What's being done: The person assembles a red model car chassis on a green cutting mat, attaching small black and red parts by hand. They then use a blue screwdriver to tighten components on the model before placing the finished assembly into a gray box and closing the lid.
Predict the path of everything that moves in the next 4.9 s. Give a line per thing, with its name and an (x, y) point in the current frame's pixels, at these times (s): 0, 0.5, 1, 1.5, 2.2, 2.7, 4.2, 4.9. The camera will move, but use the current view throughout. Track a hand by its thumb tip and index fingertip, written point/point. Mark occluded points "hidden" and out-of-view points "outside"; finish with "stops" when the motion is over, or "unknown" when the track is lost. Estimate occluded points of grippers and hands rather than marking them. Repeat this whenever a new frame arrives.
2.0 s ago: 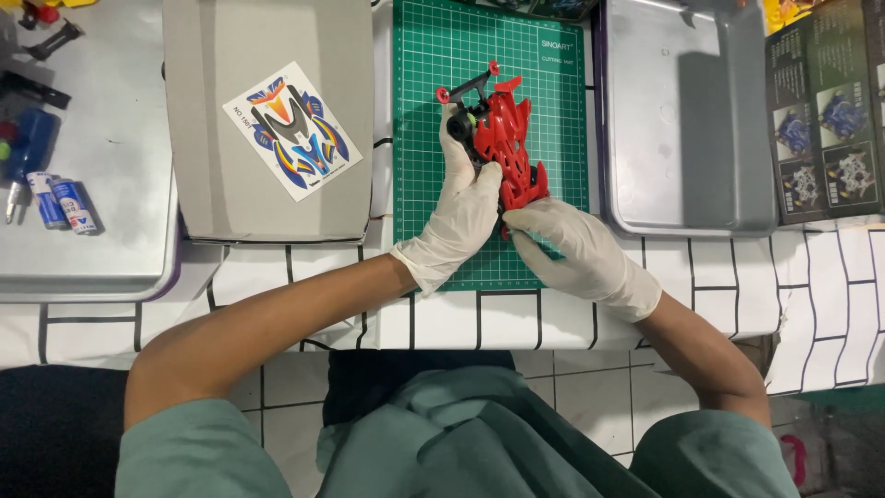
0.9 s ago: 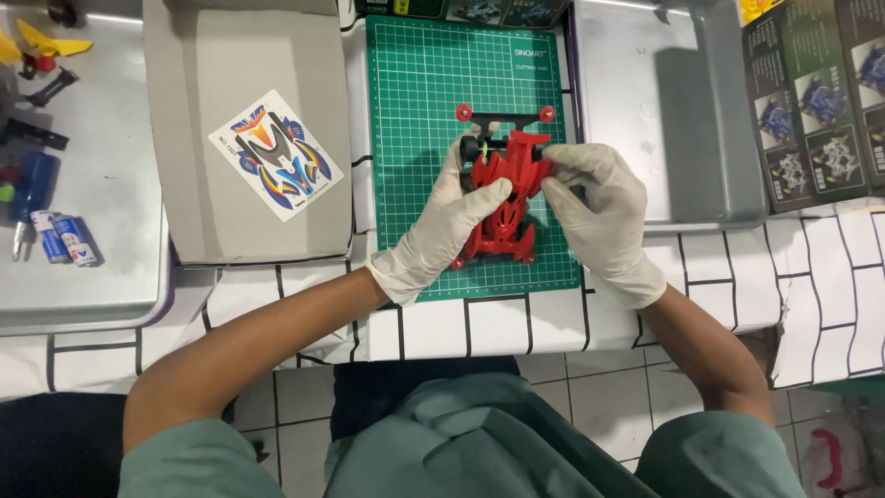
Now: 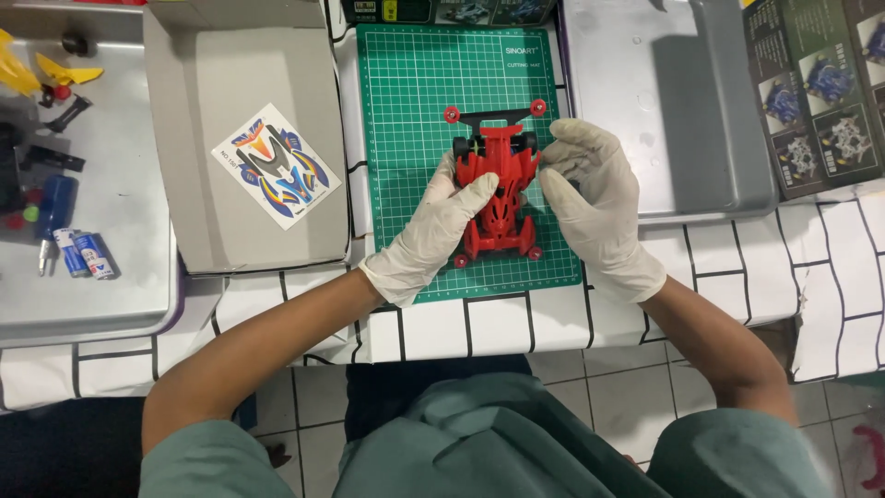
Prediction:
blue screwdriver: (53, 219) (53, 219) (53, 219) (53, 219) hidden hidden (386, 169) (586, 210)
left hand: (507, 177)/(496, 153) (525, 201)/(512, 165) (510, 197)/(487, 165) (515, 197)/(486, 160) (427, 292)/(436, 230) (82, 221)/(84, 184) (390, 162)/(399, 136) (523, 198)/(525, 157)
right hand: (542, 169)/(561, 127) (537, 189)/(562, 112) (529, 190)/(569, 109) (496, 216)/(491, 176) (502, 219)/(490, 185) (526, 188)/(518, 175) (545, 194)/(542, 167) (578, 225)/(609, 160)

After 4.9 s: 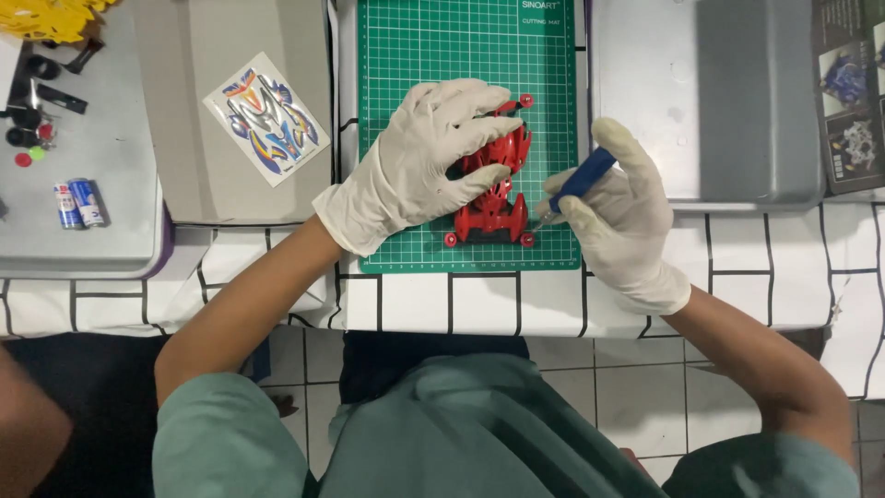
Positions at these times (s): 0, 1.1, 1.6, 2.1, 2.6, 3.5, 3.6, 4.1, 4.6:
red model car: (494, 170) (494, 170) (494, 170) (487, 162) (491, 157) (492, 154) (492, 150) (484, 160) (486, 159)
blue screwdriver: (577, 185) (583, 214) (582, 226) (508, 221) (494, 220) (480, 218) (483, 218) (577, 5) (559, 25)
left hand: (508, 168)/(513, 121) (488, 156)/(508, 122) (489, 153)/(506, 122) (486, 160)/(456, 121) (494, 153)/(447, 151) (496, 152)/(449, 149) (496, 154)/(451, 146) (487, 153)/(434, 121) (489, 154)/(442, 126)
right hand: (566, 202)/(606, 130) (572, 216)/(606, 184) (588, 227)/(605, 182) (496, 228)/(510, 186) (482, 227)/(491, 180) (462, 221)/(466, 190) (489, 222)/(457, 197) (571, 12)/outside (564, 35)/outside

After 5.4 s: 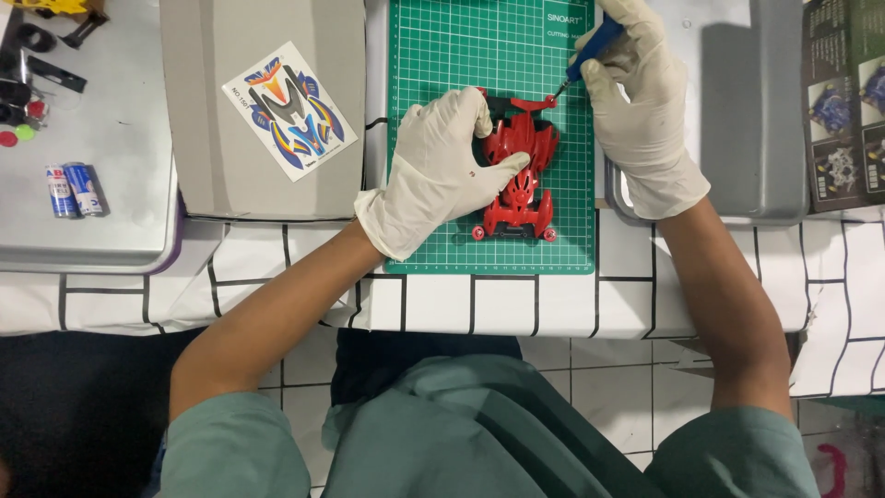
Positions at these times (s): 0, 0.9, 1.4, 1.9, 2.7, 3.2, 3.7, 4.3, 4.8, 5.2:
red model car: (517, 165) (517, 165) (515, 166) (514, 166) (514, 168) (517, 163) (526, 178) (520, 184) (466, 120) (377, 266)
blue screwdriver: (592, 48) (518, 37) (512, 47) (511, 46) (485, 33) (506, 32) (512, 131) (148, 169) (150, 192) (150, 192)
blue and orange sticker sheet: (289, 111) (289, 111) (289, 111) (289, 111) (289, 111) (289, 111) (289, 111) (289, 111) (289, 111) (394, 221)
printed box lid with gray inside: (267, 100) (267, 100) (267, 100) (267, 100) (267, 100) (267, 100) (267, 100) (267, 100) (253, 125) (393, 249)
left hand: (528, 159)/(480, 133) (524, 156)/(469, 139) (523, 158)/(471, 138) (521, 157)/(472, 140) (520, 157)/(471, 142) (521, 158)/(472, 140) (499, 161)/(490, 144) (132, 191)/(111, 193) (330, 253)/(310, 254) (376, 388)/(368, 379)
right hand: (592, 59)/outside (530, 35)/outside (522, 45)/outside (517, 44)/outside (483, 43)/outside (502, 34)/outside (526, 126)/(533, 72) (520, 182)/(516, 92) (497, 92)/(489, 6) (393, 259)/(417, 186)

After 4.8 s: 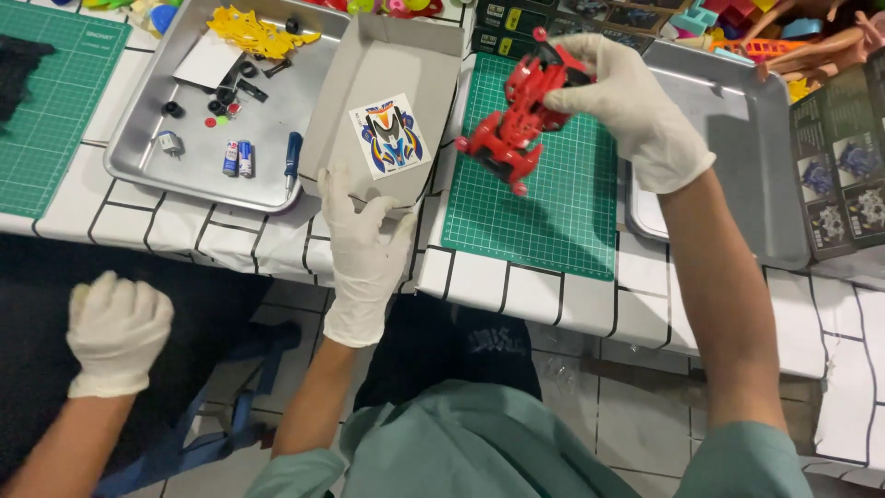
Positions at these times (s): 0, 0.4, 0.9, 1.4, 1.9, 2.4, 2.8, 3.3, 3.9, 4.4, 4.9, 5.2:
red model car: (523, 111) (446, 208) (487, 205) (483, 186) (491, 166) (540, 146) (435, 134) (441, 222) (488, 192) (491, 202) (484, 212) (500, 239)
blue and orange sticker sheet: (390, 136) (454, 211) (489, 207) (507, 200) (523, 184) (559, 164) (458, 165) (443, 257) (466, 231) (466, 240) (455, 221) (448, 244)
printed box lid with gray inside: (383, 113) (463, 185) (504, 185) (522, 170) (543, 156) (594, 137) (484, 137) (487, 228) (501, 207) (498, 210) (487, 215) (483, 233)
gray box base with white underside: hidden hidden hidden hidden hidden (535, 195) (535, 195) (535, 147) (545, 146) (548, 158) (530, 88) (512, 129)
left hand: (408, 212)/(394, 210) (428, 302)/(424, 290) (480, 273)/(435, 188) (474, 263)/(405, 164) (476, 250)/(410, 158) (487, 251)/(404, 147) (385, 184)/(433, 179) (364, 255)/(413, 257) (424, 210)/(457, 214) (425, 219)/(400, 174) (384, 216)/(385, 173) (373, 230)/(398, 241)
right hand: (544, 103)/(544, 56) (457, 208)/(480, 167) (605, 159)/(605, 158) (628, 129)/(627, 150) (619, 92)/(616, 125) (696, 123)/(689, 80) (597, 133)/(587, 104) (598, 123)/(602, 133) (632, 218)/(649, 177) (638, 227)/(659, 201) (624, 85)/(622, 100) (601, 127)/(617, 147)

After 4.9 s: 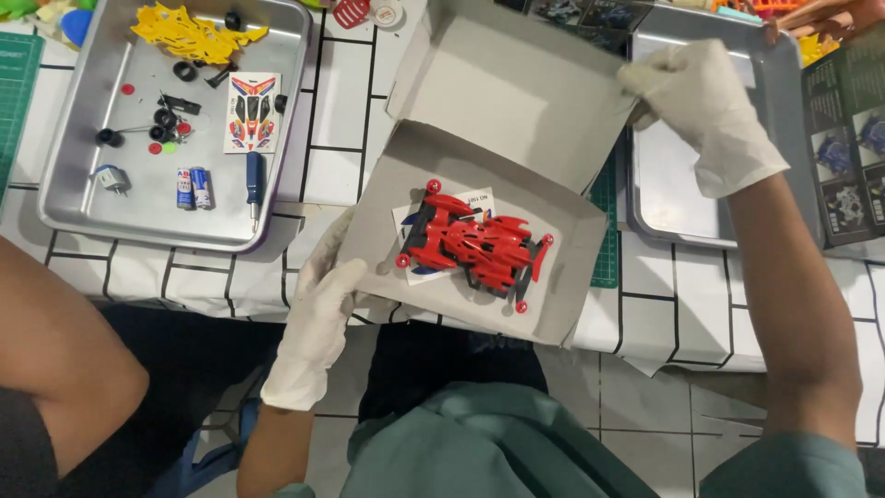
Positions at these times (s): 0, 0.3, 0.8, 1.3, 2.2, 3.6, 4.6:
red model car: (474, 246) (495, 280) (495, 174) (478, 137) (605, 91) (529, 167) (529, 167)
blue and orange sticker sheet: (442, 235) (437, 267) (420, 173) (409, 140) (321, 159) hidden hidden
printed box lid with gray inside: (477, 235) (474, 264) (463, 147) (454, 115) (335, 140) (513, 87) (534, 144)
gray box base with white underside: (514, 90) (496, 137) (482, 169) stops
left hand: (362, 262)/(359, 207) (351, 287)/(381, 289) (333, 200)/(361, 205) (311, 133)/(350, 122) (166, 183)/(225, 172) (495, 148)/(444, 22) (420, 199)/(425, 179)
right hand: (622, 76)/(620, 93) (596, 123)/(617, 148) (578, 114)/(576, 72) (471, 180)/(484, 127) (562, 77)/(588, 21) (555, 128)/(556, 111) (601, 113)/outside

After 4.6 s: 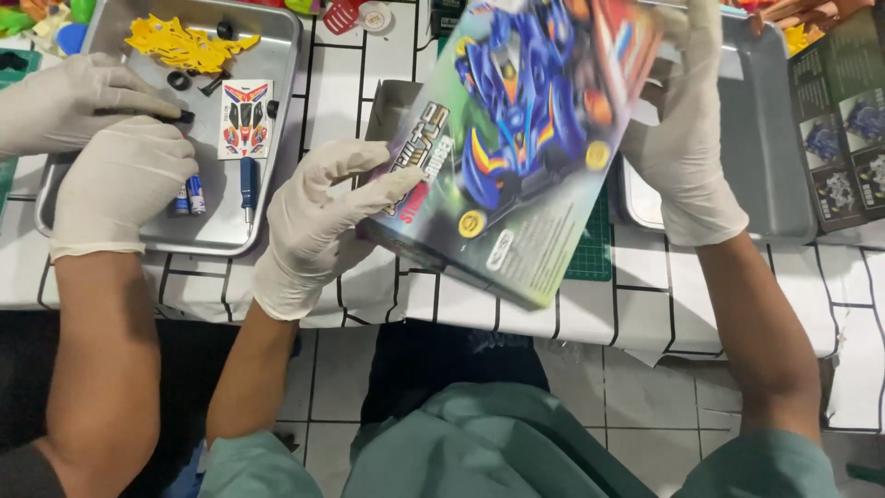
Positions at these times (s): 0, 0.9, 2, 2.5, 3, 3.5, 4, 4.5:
blue and orange sticker sheet: hidden (434, 165) (480, 173) (423, 164) hidden hidden hidden hidden
printed box lid with gray inside: (514, 138) (523, 126) (600, 100) (546, 116) (478, 151) (476, 162) stops
left hand: (405, 196)/(406, 175) (446, 84)/outside (439, 178)/(430, 127) (372, 176)/(393, 118) (352, 172)/(378, 125) (375, 189)/(386, 147) (410, 234)/(369, 149) (403, 241)/(369, 198)
right hand: (582, 108)/outside (644, 247)/(580, 46) (661, 219)/(666, 21) (601, 231)/(611, 67) (521, 239)/(514, 95) (526, 249)/(498, 123) (531, 255)/(495, 137) (534, 247)/(509, 129)

